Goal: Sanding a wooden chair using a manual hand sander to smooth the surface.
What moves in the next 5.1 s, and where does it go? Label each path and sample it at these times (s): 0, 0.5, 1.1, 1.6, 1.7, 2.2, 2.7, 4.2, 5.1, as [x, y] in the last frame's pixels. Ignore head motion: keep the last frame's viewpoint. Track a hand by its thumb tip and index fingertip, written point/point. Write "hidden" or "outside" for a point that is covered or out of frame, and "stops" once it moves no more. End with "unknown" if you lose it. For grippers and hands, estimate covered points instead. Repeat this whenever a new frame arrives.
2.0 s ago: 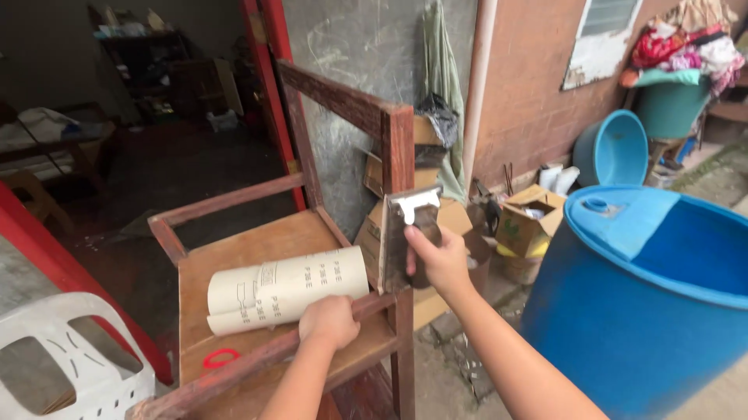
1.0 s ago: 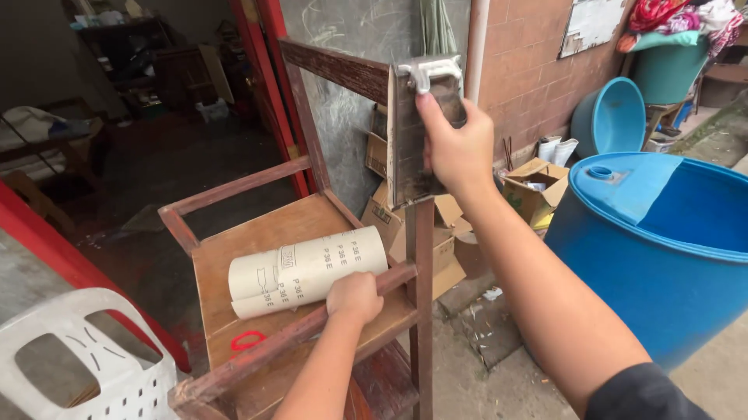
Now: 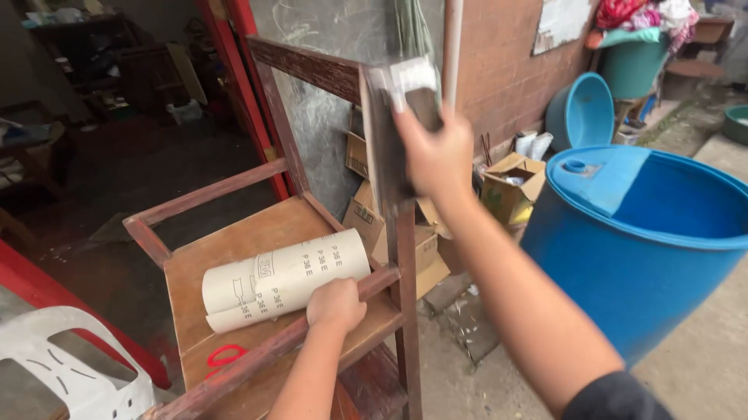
hand sander with black handle and metal clamps: [404, 134] [413, 143] [410, 238] [410, 208] [416, 238] [407, 209] [402, 199] [416, 196] [479, 410]
right hand: [401, 109]/[409, 112] [412, 126]/[422, 122] [406, 233]/[414, 222] [407, 196]/[410, 185] [412, 223]/[416, 212] [401, 195]/[410, 198] [396, 180]/[408, 169] [415, 186]/[425, 177] [478, 390]/[480, 393]

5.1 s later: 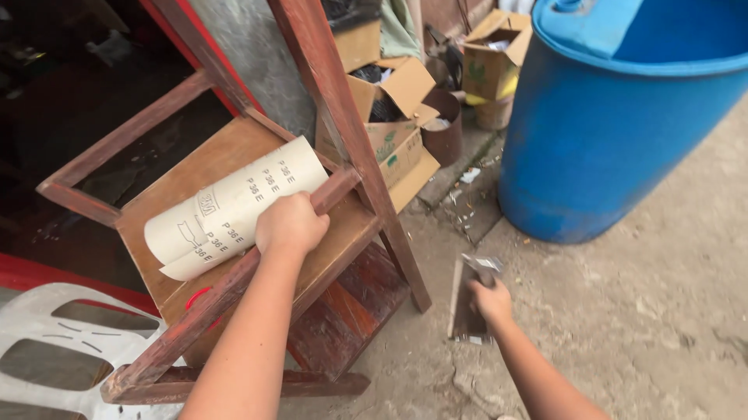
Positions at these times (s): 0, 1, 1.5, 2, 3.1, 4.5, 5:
hand sander with black handle and metal clamps: [473, 299] [426, 252] [398, 192] [401, 186] [430, 186] [403, 200] [403, 219]
right hand: [471, 282]/[473, 283] [429, 249]/[423, 249] [404, 201]/[405, 193] [401, 197]/[408, 187] [427, 198]/[429, 191] [370, 206]/[376, 205] [374, 230]/[379, 236]

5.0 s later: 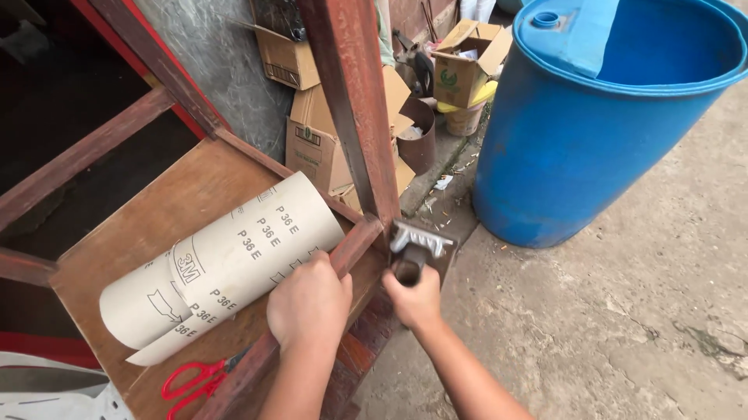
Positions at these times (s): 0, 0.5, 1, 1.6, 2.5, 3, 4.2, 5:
hand sander with black handle and metal clamps: [418, 259] [425, 227] [447, 222] [550, 312] [430, 197] [440, 202] [434, 255] [438, 241]
left hand: [347, 277]/[326, 280] [349, 282]/[327, 278] [351, 281]/[327, 279] [354, 278]/[331, 274] [355, 272]/[336, 268] stops
right hand: [387, 274]/[393, 280] [388, 237]/[395, 245] [410, 238]/[417, 249] [598, 310]/[595, 316] [421, 207]/[426, 212] [425, 214]/[431, 218] [422, 265]/[427, 266] [422, 249]/[428, 248]

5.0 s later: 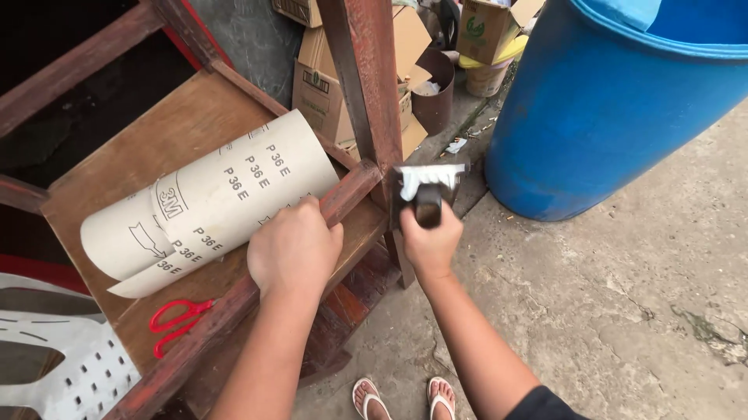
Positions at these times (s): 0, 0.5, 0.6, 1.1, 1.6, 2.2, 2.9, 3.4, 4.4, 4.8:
hand sander with black handle and metal clamps: [428, 198] [425, 185] [427, 169] [427, 195] [430, 193] [499, 227] [517, 321] [444, 238] [332, 339] [336, 349]
left hand: [338, 227]/[313, 220] [334, 226]/[316, 225] [337, 226]/[317, 226] [337, 231]/[314, 230] [338, 230]/[317, 228] [341, 241]/[313, 229] [343, 242]/[318, 236] [346, 246]/[328, 241] [330, 239]/[310, 227] [317, 246]/[301, 228]
right hand: [410, 206]/[416, 205] [409, 201]/[415, 194] [406, 189]/[414, 185] [410, 208]/[414, 205] [414, 205]/[419, 202] [487, 228]/[491, 217] [501, 324]/[509, 312] [429, 258]/[436, 249] [361, 300]/[354, 321] [359, 302]/[363, 302]

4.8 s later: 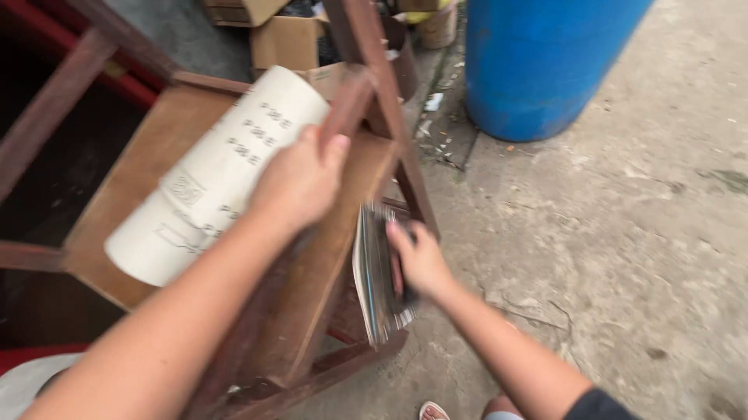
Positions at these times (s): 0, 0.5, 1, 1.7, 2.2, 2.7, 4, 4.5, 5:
hand sander with black handle and metal clamps: [386, 272] [400, 177] [408, 186] [405, 170] [398, 236] [405, 213] [398, 229] [419, 172] [398, 227]
left hand: [342, 142]/[322, 142] [337, 150]/[314, 150] [339, 145]/[314, 155] [341, 138]/[316, 148] [348, 138]/[318, 148] [347, 141]/[318, 150] [351, 130]/[320, 143] [350, 138]/[322, 155] [348, 136]/[323, 148]
right hand: [396, 218]/[399, 225] [418, 149]/[414, 169] [423, 152]/[427, 171] [421, 150]/[428, 164] [412, 187]/[422, 188] [415, 178]/[427, 184] [406, 192]/[415, 197] [424, 158]/[432, 164] [408, 197]/[415, 198]

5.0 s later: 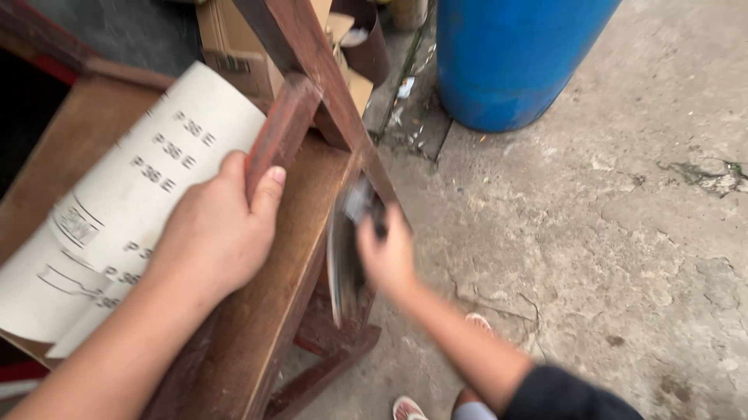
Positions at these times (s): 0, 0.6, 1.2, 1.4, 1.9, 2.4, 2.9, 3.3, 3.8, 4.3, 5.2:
hand sander with black handle and metal clamps: [354, 251] [433, 358] [412, 401] [422, 410] outside [327, 411] outside outside [336, 412] [332, 401] [325, 399]
left hand: [275, 167]/[251, 178] [245, 247]/[210, 215] [210, 313]/[196, 322] [206, 314]/[201, 311] [203, 299]/[202, 309] [208, 297]/[202, 300] [211, 297]/[204, 305] [217, 294]/[207, 298] [219, 298]/[207, 308] [220, 302]/[206, 309] [222, 298]/[211, 305]
right hand: [364, 219]/[372, 217] [445, 340]/[445, 341] [408, 412]/[406, 394] [413, 418]/[415, 404] outside outside/[333, 404] outside outside outside/[341, 416] [340, 416]/[344, 401] [336, 410]/[337, 388]

